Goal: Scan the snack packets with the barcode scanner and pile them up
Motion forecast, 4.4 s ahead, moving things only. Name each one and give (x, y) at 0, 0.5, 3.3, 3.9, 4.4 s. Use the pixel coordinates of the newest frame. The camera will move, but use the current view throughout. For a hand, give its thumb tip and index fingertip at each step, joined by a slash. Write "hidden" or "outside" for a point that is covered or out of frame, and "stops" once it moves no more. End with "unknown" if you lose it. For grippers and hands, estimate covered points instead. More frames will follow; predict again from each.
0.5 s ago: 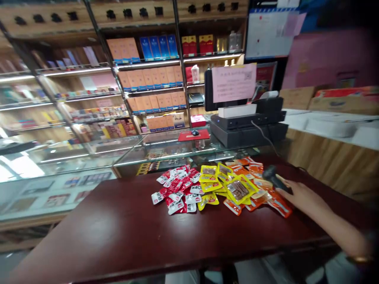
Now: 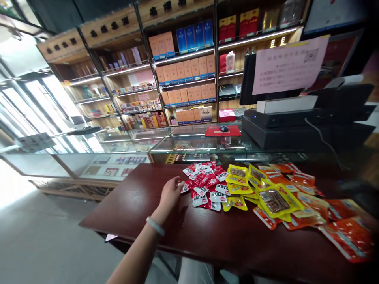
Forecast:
small red and white snack packet: (185, 187) hidden (142, 186) stops
small red and white snack packet: hidden hidden (169, 179) (155, 180) (152, 188)
left hand: (184, 182)/(180, 179) (200, 177)/(191, 169) (173, 183)/(166, 181) (157, 182)/(151, 184) (180, 175)/(178, 172)

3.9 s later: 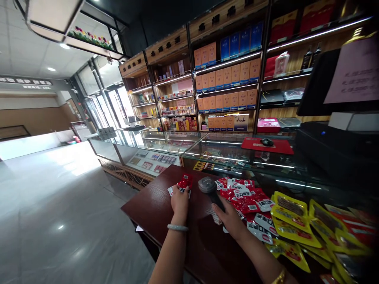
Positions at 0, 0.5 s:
small red and white snack packet: (185, 184) (182, 192)
left hand: (187, 187)/(181, 187) (210, 186)/(209, 181)

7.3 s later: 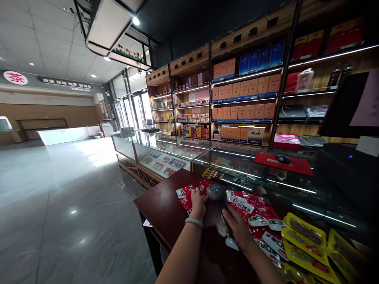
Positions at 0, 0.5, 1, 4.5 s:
dark handheld barcode scanner: (218, 196) (213, 196) (237, 191) hidden
small red and white snack packet: (204, 187) (195, 190) (203, 194) hidden
left hand: (198, 186)/(199, 191) (188, 187)/(188, 185) (236, 205)/(235, 204) (248, 226)/(239, 214)
right hand: (223, 209)/(218, 204) (221, 210)/(216, 204) (244, 204)/(239, 206) unknown

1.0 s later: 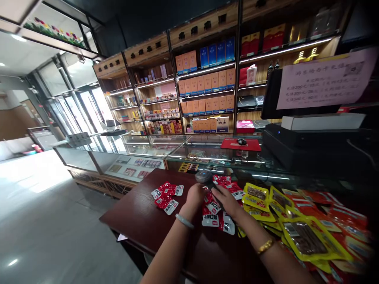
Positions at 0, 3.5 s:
left hand: (208, 191)/(207, 191) (218, 206)/(211, 198)

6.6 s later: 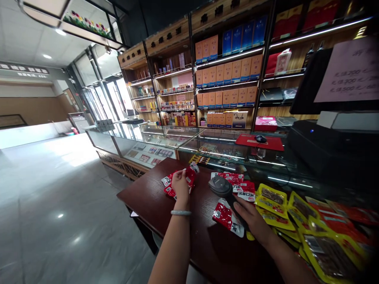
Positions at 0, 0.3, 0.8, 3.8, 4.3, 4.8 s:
dark handheld barcode scanner: (223, 189) (233, 183) (244, 176) (229, 182) (223, 188) (239, 177)
small red and white snack packet: hidden hidden hidden (210, 177) (183, 184) (156, 191)
left hand: (184, 171)/(184, 171) (191, 173)/(188, 169) (236, 183)/(223, 181) (209, 182)/(204, 177) (165, 185)/(161, 182) (216, 191)/(209, 188)
right hand: (234, 202)/(228, 196) (241, 195)/(238, 202) (250, 188)/(247, 196) (238, 196)/(230, 194) (232, 201)/(226, 195) (246, 190)/(243, 198)

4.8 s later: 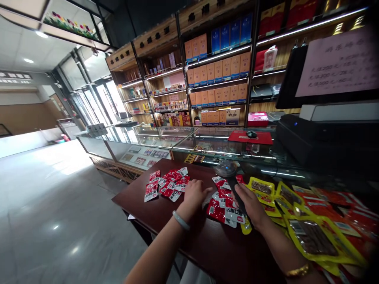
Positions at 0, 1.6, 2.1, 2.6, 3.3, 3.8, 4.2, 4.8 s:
dark handheld barcode scanner: (229, 172) (228, 171) (228, 172) (228, 173) (238, 170) (233, 170) (224, 174) (221, 178)
small red and white snack packet: hidden (208, 168) (172, 176) (168, 180) (163, 186) (163, 186) (163, 186) hidden
small red and white snack packet: hidden hidden hidden hidden (230, 180) (215, 166) hidden hidden
left hand: (210, 187)/(203, 185) (208, 173)/(202, 169) (177, 178)/(172, 173) (173, 179)/(168, 173) (235, 185)/(225, 177) (219, 173)/(212, 169) unknown
right hand: (235, 184)/(233, 191) (235, 183)/(229, 183) unknown

